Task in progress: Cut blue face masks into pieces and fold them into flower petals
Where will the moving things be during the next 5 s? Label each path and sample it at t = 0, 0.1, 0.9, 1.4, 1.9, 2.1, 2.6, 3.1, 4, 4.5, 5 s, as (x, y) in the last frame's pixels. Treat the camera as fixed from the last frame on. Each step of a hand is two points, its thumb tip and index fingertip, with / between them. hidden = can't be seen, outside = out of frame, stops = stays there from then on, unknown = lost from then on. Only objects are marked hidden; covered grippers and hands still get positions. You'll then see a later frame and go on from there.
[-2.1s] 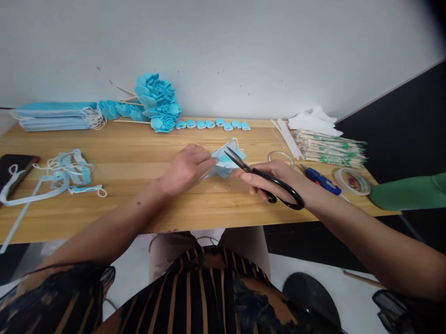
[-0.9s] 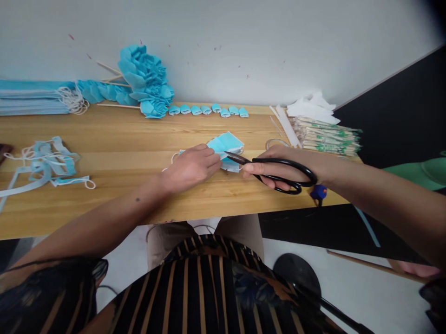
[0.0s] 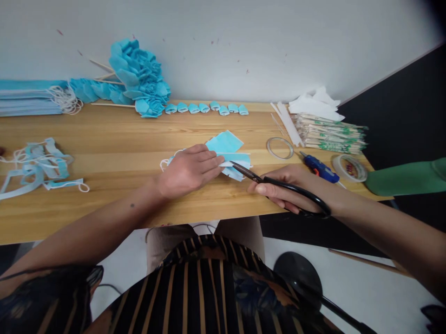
black scissors: (277, 186) (278, 186) (276, 189) (279, 190) (281, 189) (281, 189) (281, 192) (272, 192) (268, 160) stops
pair of blue face masks: (223, 162) (223, 163) (224, 162) (225, 162) (226, 162) (226, 162) (226, 164) (221, 160) (201, 140) (195, 149) (197, 158)
left hand: (215, 170)/(223, 172) (215, 171)/(222, 172) (214, 173)/(227, 172) (216, 174)/(229, 172) (216, 175)/(229, 174) (216, 176)/(228, 174) (216, 175)/(228, 174) (215, 163)/(221, 162) (193, 125)/(195, 131) (196, 128)/(197, 136) (204, 135)/(200, 145)
right hand: (251, 186)/(255, 198) (251, 187)/(255, 199) (255, 191)/(254, 200) (254, 193)/(257, 201) (255, 193)/(263, 203) (254, 194)/(267, 205) (255, 195)/(262, 205) (256, 209)/(246, 193) (243, 132)/(236, 123) (204, 128)/(203, 127) (209, 131)/(210, 137)

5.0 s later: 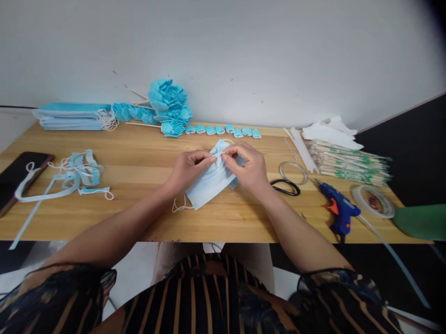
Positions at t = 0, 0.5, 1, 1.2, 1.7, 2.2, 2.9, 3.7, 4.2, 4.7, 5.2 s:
pair of blue face masks: (211, 178) (212, 183) (209, 182) (208, 182) (209, 182) (208, 183) (210, 180) (206, 184) stops
right hand: (224, 155)/(225, 160) (222, 160)/(224, 165) (221, 157)/(221, 162) (220, 159)/(219, 161) (220, 157)/(218, 161) (223, 158)/(220, 163) (224, 156)/(228, 162) (222, 159)/(216, 160) (223, 158)/(218, 162) (224, 153)/(220, 157) (222, 158)/(219, 160)

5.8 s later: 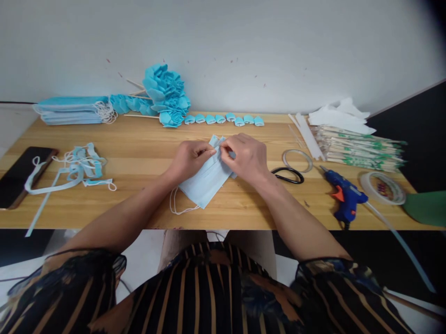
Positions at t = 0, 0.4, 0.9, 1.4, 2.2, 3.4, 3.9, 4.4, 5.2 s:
pair of blue face masks: (206, 176) (209, 174) (206, 174) (207, 162) (195, 141) (212, 173) (211, 170) (209, 173) (210, 174)
thin white nose wire: hidden (232, 135) (232, 142) (303, 136) hidden hidden hidden hidden hidden
left hand: (214, 150)/(208, 160) (212, 150)/(207, 159) (212, 152)/(208, 159) (205, 142)/(202, 148) (189, 121)/(185, 130) (220, 156)/(216, 161) (213, 146)/(210, 150) (215, 151)/(210, 157) (217, 149)/(209, 157)
right hand: (225, 147)/(222, 152) (245, 133)/(241, 135) (238, 142)/(238, 153) (318, 135)/(312, 138) (245, 179)/(241, 160) (225, 131)/(217, 130) (227, 142)/(223, 134) (226, 144)/(225, 136) (220, 149)/(218, 151)

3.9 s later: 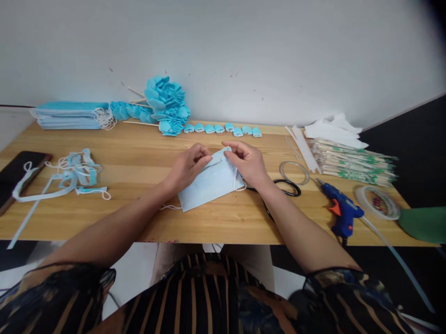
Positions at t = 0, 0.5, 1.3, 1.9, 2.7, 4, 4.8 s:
left hand: (211, 157)/(208, 160) (213, 161)/(208, 167) (215, 160)/(207, 168) (214, 161)/(207, 168) (212, 160)/(206, 168) (210, 161)/(204, 169) (208, 149)/(203, 160)
right hand: (225, 153)/(222, 145) (225, 155)/(224, 147) (218, 160)/(217, 161) (217, 162)/(215, 164) (227, 151)/(222, 154) (226, 152)/(224, 158) (223, 162)/(221, 163)

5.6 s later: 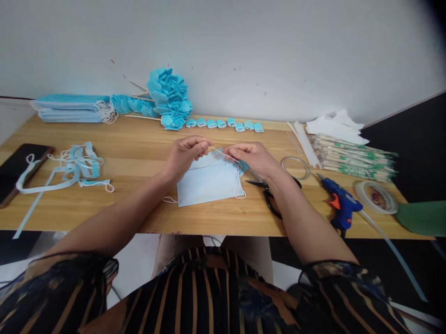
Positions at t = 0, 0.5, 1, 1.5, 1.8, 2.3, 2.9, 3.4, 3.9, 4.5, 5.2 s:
thin white nose wire: (220, 152) (219, 155) (219, 152) (299, 147) (297, 146) (296, 144) (296, 137) (301, 134) (299, 134) (293, 136) (294, 146)
left hand: (210, 143)/(210, 148) (218, 147)/(214, 152) (209, 143)/(207, 151) (208, 145)/(206, 155) (208, 145)/(205, 154) (209, 147)/(205, 156) (208, 147)/(205, 155) (209, 147)/(207, 156) (208, 147)/(206, 155) (206, 145)/(204, 154) (203, 153)/(201, 155)
right hand: (228, 150)/(224, 155) (218, 166)/(222, 167) (221, 160)/(223, 163) (307, 147)/(302, 147) (300, 148)/(297, 147) (293, 143)/(298, 145) (297, 143)/(296, 146) (300, 134)/(303, 132) (298, 139)/(298, 138) (299, 145)/(296, 143) (231, 150)/(233, 153)

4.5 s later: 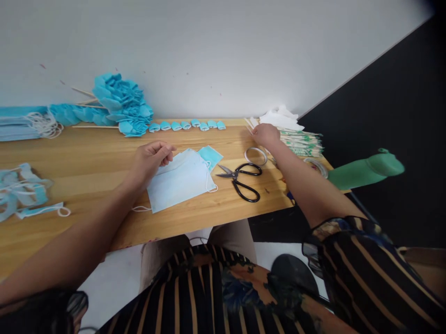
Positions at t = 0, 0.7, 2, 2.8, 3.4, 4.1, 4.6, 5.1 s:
pair of blue face masks: (179, 180) (179, 181) (176, 184) (150, 171) (153, 179) (146, 178) (137, 189) (150, 175)
left hand: (172, 147)/(171, 156) (173, 156)/(171, 158) (184, 167)/(180, 164) (151, 180)/(149, 176) (149, 186)/(152, 185) (186, 233)/(189, 234) (167, 194)/(177, 186) (162, 162)/(160, 148)
right hand: (257, 137)/(255, 135) (198, 148)/(201, 151) (200, 153)/(196, 152) (225, 147)/(220, 143) (195, 161)/(192, 163) (167, 161)/(161, 155) (164, 161)/(164, 157) (176, 152)/(179, 146)

